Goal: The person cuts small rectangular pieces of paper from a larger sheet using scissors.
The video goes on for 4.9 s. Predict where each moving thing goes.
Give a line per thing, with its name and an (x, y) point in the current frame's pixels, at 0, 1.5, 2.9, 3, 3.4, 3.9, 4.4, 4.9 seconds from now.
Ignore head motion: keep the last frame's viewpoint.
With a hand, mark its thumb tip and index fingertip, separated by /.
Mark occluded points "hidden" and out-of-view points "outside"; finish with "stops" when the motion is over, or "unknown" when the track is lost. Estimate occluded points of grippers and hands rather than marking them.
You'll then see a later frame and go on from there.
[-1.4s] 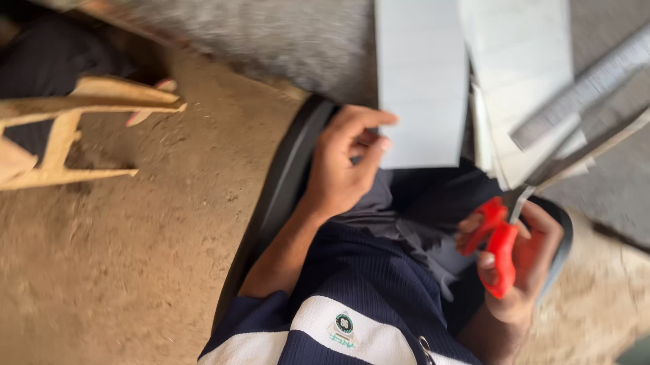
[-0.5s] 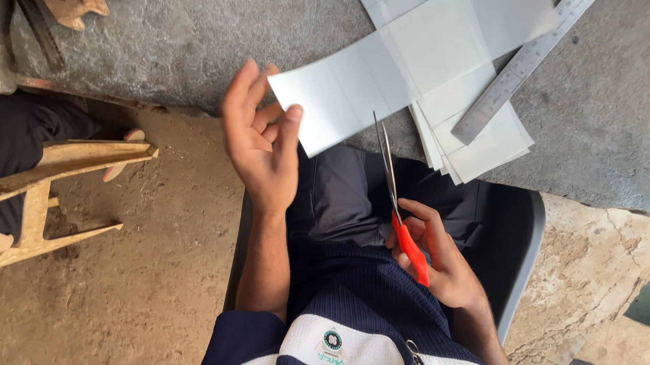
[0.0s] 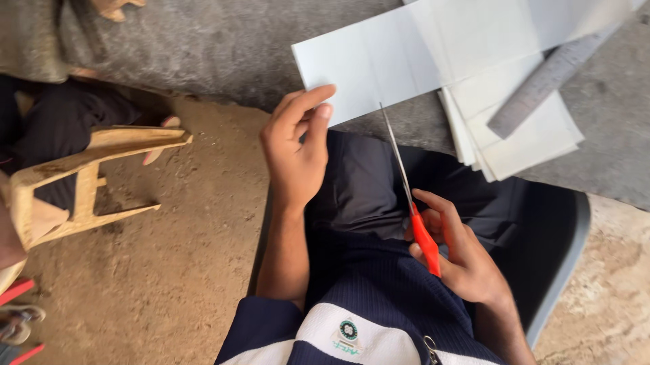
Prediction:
red-handled scissors: (411, 203) (399, 193) (411, 201) (416, 197) (415, 198) (412, 197) (414, 193) (413, 191)
long lined white paper strip: (447, 46) (428, 74) (427, 88) (433, 87) (453, 97) (422, 112) (414, 120) (414, 125)
left hand: (328, 108)/(331, 88) (355, 138)/(346, 119) (339, 137)/(319, 101) (345, 137)/(326, 102) (371, 146)/(364, 115) (376, 154)/(355, 109) (376, 157)/(356, 117) (379, 155)/(358, 117)
right hand: (409, 250)/(415, 190) (399, 240)/(402, 177) (406, 252)/(417, 182) (407, 250)/(422, 181) (411, 251)/(418, 188) (413, 250)/(416, 188) (415, 249)/(419, 187) (416, 246)/(417, 183)

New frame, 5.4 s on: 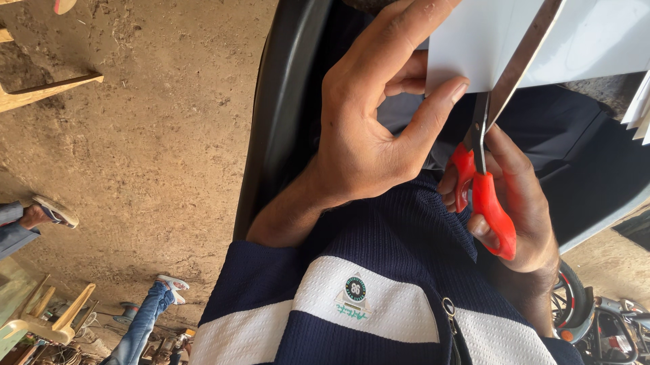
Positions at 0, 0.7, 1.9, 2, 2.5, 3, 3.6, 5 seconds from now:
long lined white paper strip: (559, 39) (561, 40) (567, 40) (569, 39) (595, 40) (602, 44) (579, 49) (584, 44)
left hand: (446, 89)/(437, 3) (444, 93)/(437, 19) (463, 82)/outside (463, 83)/outside (463, 93)/(475, 0) (472, 101)/outside (469, 103)/(474, 6) (465, 106)/(475, 10)
right hand: (471, 227)/(484, 121) (463, 221)/(490, 123) (461, 226)/(481, 134) (460, 222)/(483, 133) (473, 222)/(494, 127) (483, 226)/(482, 131) (478, 224)/(480, 135) (463, 219)/(471, 141)

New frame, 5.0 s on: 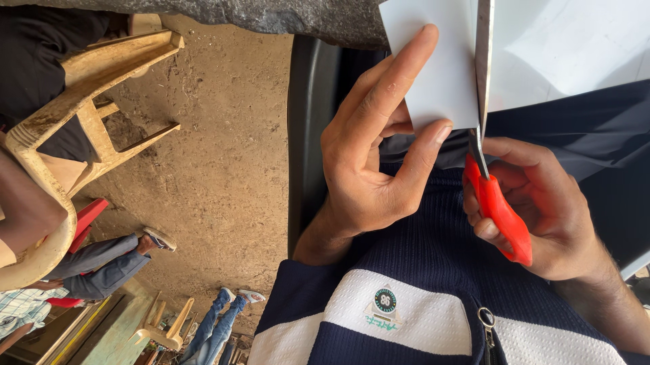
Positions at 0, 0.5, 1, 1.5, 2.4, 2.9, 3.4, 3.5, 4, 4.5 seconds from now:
red-handled scissors: (478, 147) (477, 146) (492, 147) (493, 147) (487, 144) (486, 143) (482, 145) (481, 143) (473, 136) (466, 128)
long lined white paper strip: (543, 49) (548, 45) (573, 60) (572, 61) (566, 58) (566, 55) (572, 49) (575, 49) (605, 32) outside
left hand: (444, 122)/(420, 43) (441, 124)/(416, 49) (455, 142)/(422, 56) (457, 147)/(427, 57) (454, 146)/(423, 64) (452, 146)/(421, 60) (448, 145)/(415, 58) (447, 146)/(412, 56) (444, 149)/(403, 64) (435, 151)/(391, 61)
right hand: (477, 229)/(480, 147) (474, 227)/(480, 147) (500, 228)/(500, 149) (502, 226)/(500, 147) (492, 222)/(496, 151) (490, 218)/(496, 151) (487, 216)/(491, 150) (486, 216)/(490, 149) (481, 214)/(479, 146) (478, 202)/(469, 130)

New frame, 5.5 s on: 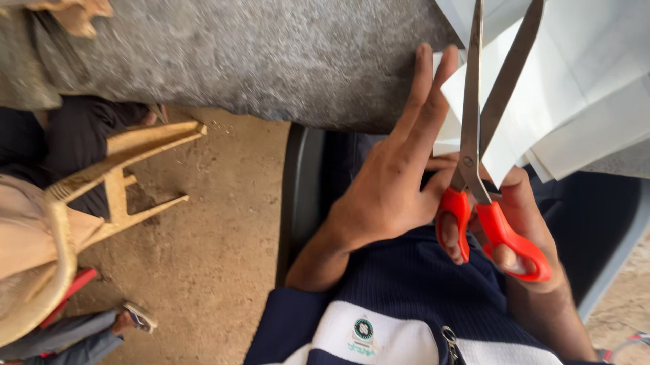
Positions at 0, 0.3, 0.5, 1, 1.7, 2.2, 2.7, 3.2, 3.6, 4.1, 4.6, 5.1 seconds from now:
red-handled scissors: (471, 170) (491, 155) (517, 145) (516, 157) (597, 189) (413, 202) (432, 228) (427, 199) (428, 187) (426, 181) stops
long lined white paper strip: (559, 66) (563, 69) (578, 58) (629, 58) (567, 31) (441, 76) (441, 63) (466, 68) (460, 78) (453, 81) (450, 82) (443, 88)
small white paper rectangle: (445, 109) (454, 97) (454, 97) hidden hidden hidden hidden hidden hidden hidden hidden hidden
left hand: (461, 163)/(437, 60) (441, 181)/(416, 76) (454, 199)/(429, 106) (456, 169)/(437, 101) (476, 101)/(435, 30) (321, 101)/(319, 90) (340, 119)/(302, 70) (366, 144)/(334, 81) (379, 138)/(346, 85) (382, 137)/(351, 86) (388, 136)/(356, 86) (388, 133)/(358, 82)
right hand: (504, 251)/(479, 165) (524, 242)/(498, 161) (547, 241)/(521, 157) (534, 245)/(517, 158) (575, 280)/(579, 201) (420, 263)/(421, 196) (439, 285)/(435, 216) (438, 257)/(433, 185) (435, 245)/(433, 173) (433, 244)/(433, 171) (431, 244)/(434, 171) (429, 240)/(440, 166)

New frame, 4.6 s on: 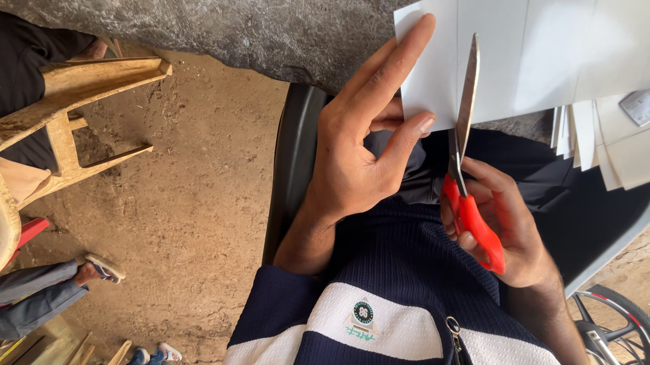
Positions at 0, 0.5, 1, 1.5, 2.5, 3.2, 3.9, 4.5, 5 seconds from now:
red-handled scissors: (457, 170) (458, 167) (456, 168) (455, 172) (451, 168) (449, 163) stops
long lined white paper strip: (538, 53) (525, 61) (529, 59) (533, 57) (542, 61) (532, 71) (530, 72) (530, 67) (535, 65)
left hand: (431, 115)/(413, 48) (430, 112)/(415, 43) (430, 111)/(414, 42) (429, 113)/(414, 38) (424, 118)/(411, 39) (425, 133)/(413, 57) stops
right hand: (459, 240)/(463, 158) (458, 236)/(469, 152) (461, 237)/(472, 158) (460, 238)/(473, 164) (470, 234)/(457, 161) (466, 225)/(451, 161) (459, 225)/(452, 162) (453, 224)/(450, 163) (454, 224)/(451, 164)

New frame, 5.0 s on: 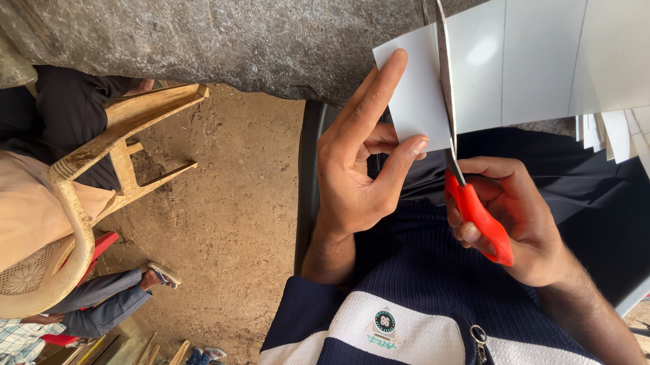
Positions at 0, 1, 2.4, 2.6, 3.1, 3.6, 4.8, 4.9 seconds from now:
red-handled scissors: (454, 162) (462, 157) (458, 154) (457, 153) (456, 152) (454, 154) (448, 148) (449, 148)
long lined white paper strip: (528, 63) (550, 72) (549, 66) (549, 65) (545, 64) (547, 63) (537, 30) (537, 30)
small white paper rectangle: hidden hidden (424, 102) (424, 101) (423, 101) (421, 105) (417, 130) (418, 130)
left hand: (420, 137)/(395, 68) (430, 147)/(409, 80) (424, 147)/(403, 80) (425, 146)/(403, 79) (424, 145)/(400, 78) (423, 147)/(399, 79) (416, 167)/(398, 92) (416, 168)/(398, 93)
right hand: (464, 229)/(461, 166) (474, 217)/(463, 155) (464, 216)/(461, 154) (462, 214)/(459, 154) (461, 214)/(458, 152) (460, 215)/(457, 156) stops

